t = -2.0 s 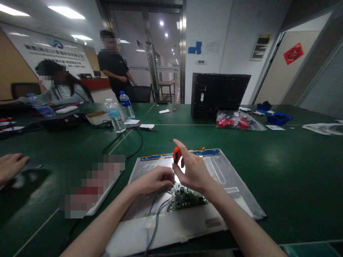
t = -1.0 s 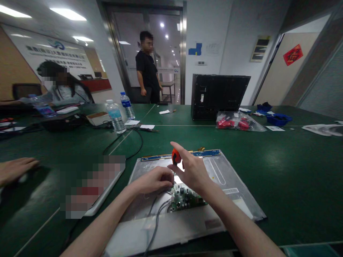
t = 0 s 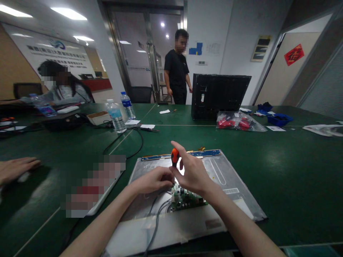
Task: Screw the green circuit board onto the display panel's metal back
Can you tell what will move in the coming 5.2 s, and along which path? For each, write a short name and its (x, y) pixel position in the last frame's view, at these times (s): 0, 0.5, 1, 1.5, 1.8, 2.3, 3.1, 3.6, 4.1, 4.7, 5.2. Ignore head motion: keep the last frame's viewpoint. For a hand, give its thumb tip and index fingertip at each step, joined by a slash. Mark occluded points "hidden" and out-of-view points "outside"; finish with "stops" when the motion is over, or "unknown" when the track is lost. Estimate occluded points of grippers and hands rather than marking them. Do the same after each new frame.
orange and black screwdriver: (175, 159) (175, 159) (174, 159) (174, 159) (174, 159) (175, 158) (176, 158) (174, 158) (182, 153) (185, 150) (192, 159)
left hand: (173, 186)/(171, 185) (171, 186)/(171, 185) (172, 187)/(172, 186) (172, 186)/(172, 186) (171, 186)/(172, 187) (172, 186)/(173, 187) (171, 186)/(171, 187) (172, 186)/(173, 186) (170, 176)/(170, 178) (168, 173)/(167, 176) (167, 200)/(170, 206)
right hand: (174, 169)/(171, 144) (174, 167)/(171, 144) (175, 169)/(172, 142) (175, 168)/(173, 143) (174, 167)/(171, 144) (173, 167)/(172, 144) (174, 165)/(175, 143) (172, 167)/(173, 144) (178, 158)/(183, 138) (182, 154)/(186, 135) (188, 166)/(191, 145)

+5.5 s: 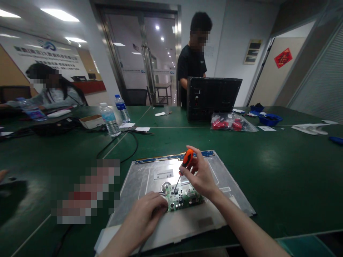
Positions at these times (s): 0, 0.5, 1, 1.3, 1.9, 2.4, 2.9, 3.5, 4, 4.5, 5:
orange and black screwdriver: (186, 163) (183, 167) (179, 175) (174, 179) (168, 183) (171, 182) (171, 184) (169, 184) (170, 183) stops
right hand: (182, 169)/(186, 149) (179, 174)/(184, 153) (174, 183)/(178, 159) (169, 188)/(172, 161) (163, 194)/(166, 166) (164, 194)/(171, 167) (165, 193)/(170, 169) (165, 196)/(166, 171) (165, 197)/(168, 170) stops

